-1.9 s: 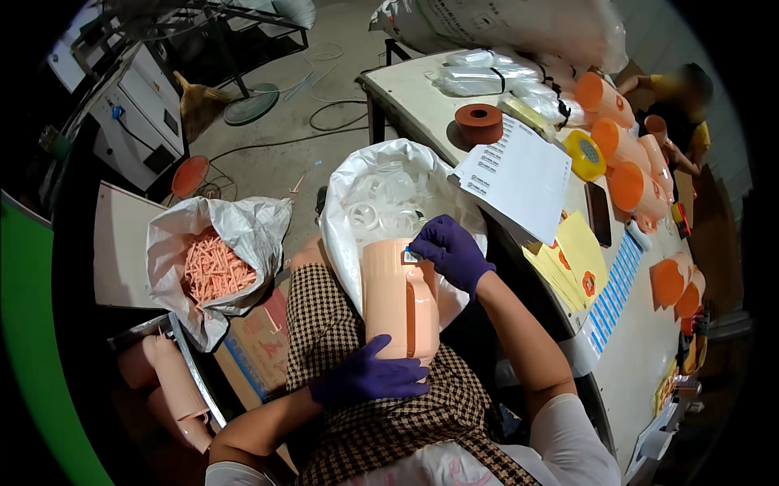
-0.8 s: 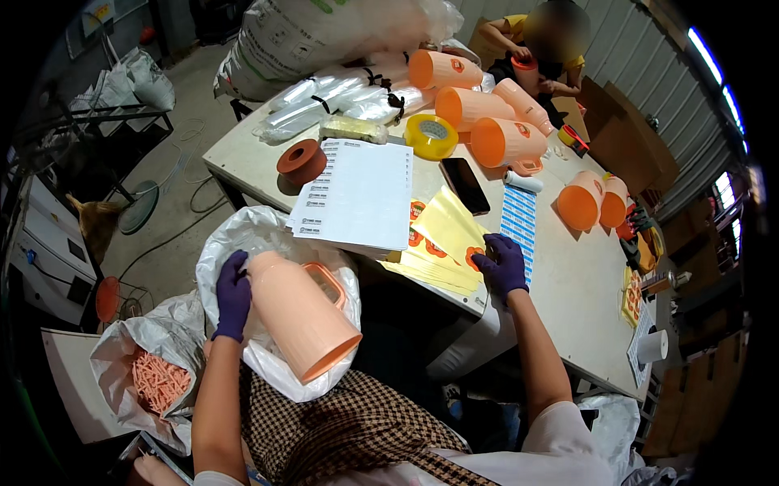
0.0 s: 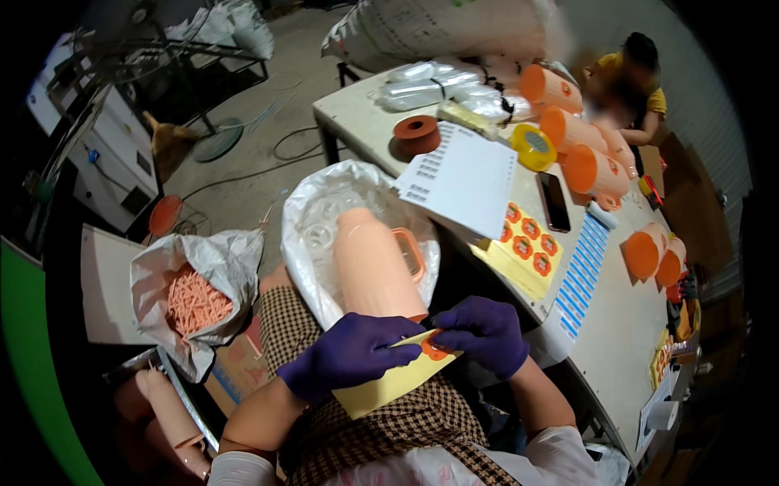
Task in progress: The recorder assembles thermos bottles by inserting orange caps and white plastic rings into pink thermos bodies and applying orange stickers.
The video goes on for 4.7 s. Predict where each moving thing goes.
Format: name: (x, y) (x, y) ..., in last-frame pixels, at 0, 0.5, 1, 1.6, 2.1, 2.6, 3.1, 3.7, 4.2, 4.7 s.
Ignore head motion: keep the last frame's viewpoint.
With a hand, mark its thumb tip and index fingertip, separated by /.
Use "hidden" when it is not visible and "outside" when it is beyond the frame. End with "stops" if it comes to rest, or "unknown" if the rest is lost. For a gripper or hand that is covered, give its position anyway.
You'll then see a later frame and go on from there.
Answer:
pink thermos body with handle: (376, 267) (376, 267) (376, 267) (376, 267) (376, 267) (376, 267) (376, 267) (376, 267) (376, 267) (368, 289)
yellow sticker backing sheet: (392, 375) (361, 377) (349, 391) (382, 387) hidden hidden hidden hidden hidden hidden
orange flower-shaped sticker: (435, 346) (406, 294) (387, 261) (381, 263) (381, 263) (381, 263) (381, 263) (381, 263) (381, 263) (384, 284)
left hand: (418, 352)/(420, 335) (378, 353)/(378, 346) (366, 382)/(364, 373) (384, 366)/(385, 359) (404, 365)/(410, 346) (329, 285)/(334, 274) (294, 283)/(297, 272) (336, 245)/(338, 230) (313, 236)/(314, 220) (327, 228)/(332, 227)
right hand: (440, 343)/(439, 321) (434, 351)/(438, 334) (385, 246)/(384, 246) (403, 378)/(395, 335) (552, 397)/(551, 396) (521, 361)/(519, 345) (513, 230)/(514, 213) (489, 224)/(497, 205) (520, 205)/(517, 196) (532, 215)/(533, 206)

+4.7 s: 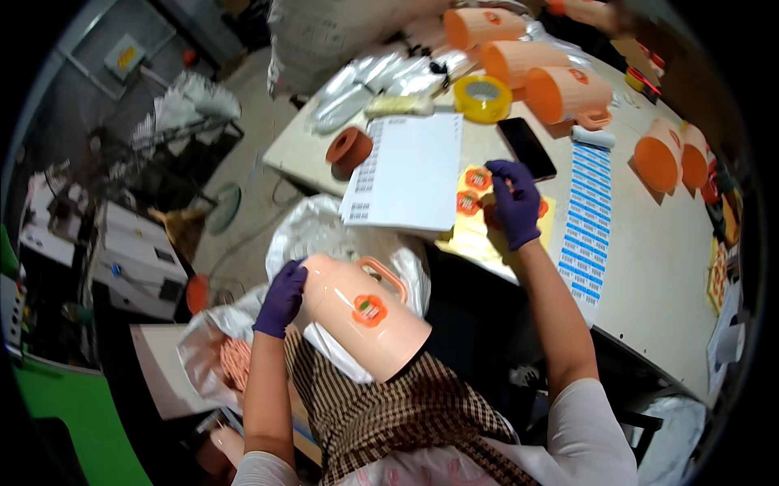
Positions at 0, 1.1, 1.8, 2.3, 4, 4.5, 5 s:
pink thermos body with handle: (364, 316) (269, 345) (293, 221) (361, 372) (347, 356) (630, 75) hidden
orange flower-shaped sticker: (369, 310) (273, 334) hidden hidden (354, 329) hidden hidden
small knife with wrapped handle: hidden (384, 221) hidden hidden (378, 272) stops
left hand: (305, 275)/(315, 269) (227, 360)/(229, 354) (281, 204)/(255, 217) (319, 311)/(317, 309) (272, 322)/(284, 307) (303, 339)/(304, 330) (280, 485)/(288, 482)
right hand: (497, 181)/(494, 170) (379, 242)/(375, 211) (388, 204)/(387, 198) (387, 305)/(365, 285) (388, 370)/(384, 347) (626, 154)/(625, 135) (461, 218)/(450, 201)

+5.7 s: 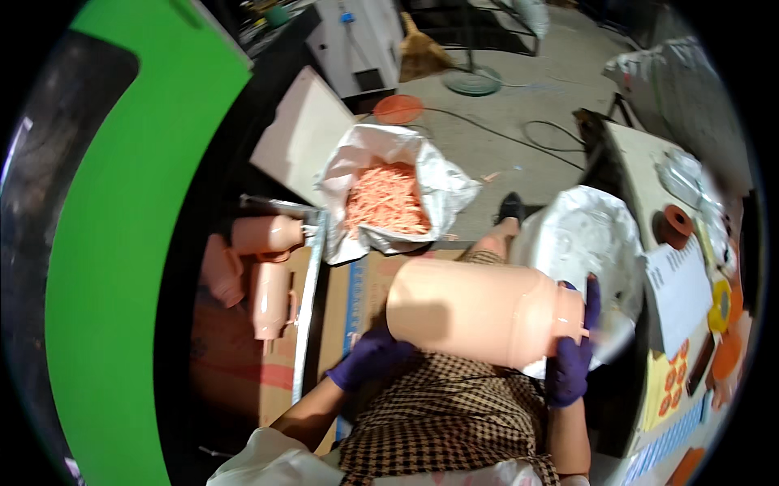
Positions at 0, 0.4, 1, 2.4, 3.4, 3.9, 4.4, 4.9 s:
pink thermos body with handle: (482, 312) (529, 289) (503, 288) (440, 289) (445, 286) (555, 315) (550, 341) (557, 337)
pink plastic sprue stick: (589, 333) (530, 326) (505, 311) hidden hidden hidden hidden hidden
left hand: (407, 368)/(414, 323) (523, 334)/(539, 275) (520, 317)/(520, 277) (460, 313)/(453, 270) (475, 331)/(487, 276) (480, 390)/(485, 393) (495, 382)/(504, 403) (503, 382)/(515, 403)
right hand: (559, 337)/(591, 279) (496, 359)/(586, 285) (498, 338)/(499, 322) (474, 339)/(482, 333) (457, 336)/(455, 330) (626, 464)/(641, 463) (616, 474)/(625, 475) (614, 468)/(623, 468)

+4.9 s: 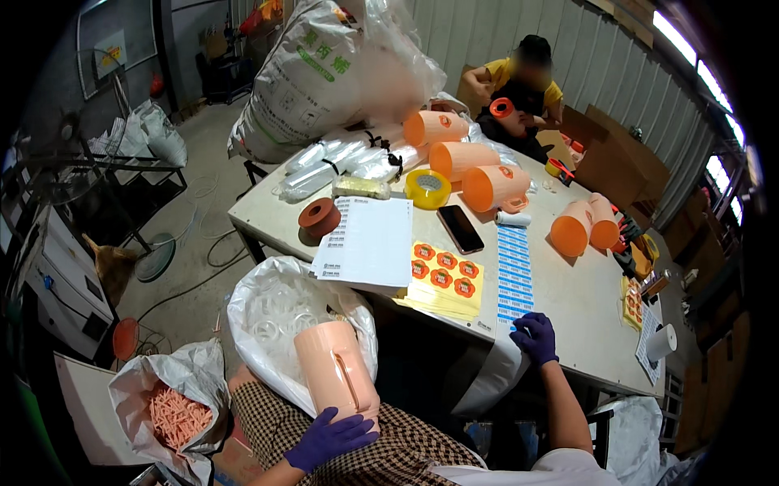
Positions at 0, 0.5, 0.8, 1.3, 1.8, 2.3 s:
pink thermos body with handle: (337, 378) (339, 376) (340, 376) (338, 380) (334, 380) (257, 441)
small blue and white label: hidden hidden (504, 340) (338, 340) (329, 380) (318, 429)
left hand: (354, 435)/(376, 433) (355, 438)/(376, 429) (351, 438)/(380, 432) (350, 439)/(379, 434) (343, 443)/(362, 441) (173, 427)/(179, 402)
right hand: (513, 336)/(518, 327) (511, 333)/(515, 329) (505, 336)/(510, 331) (335, 337)/(337, 336) (319, 327)/(320, 297) (339, 329)/(339, 321)

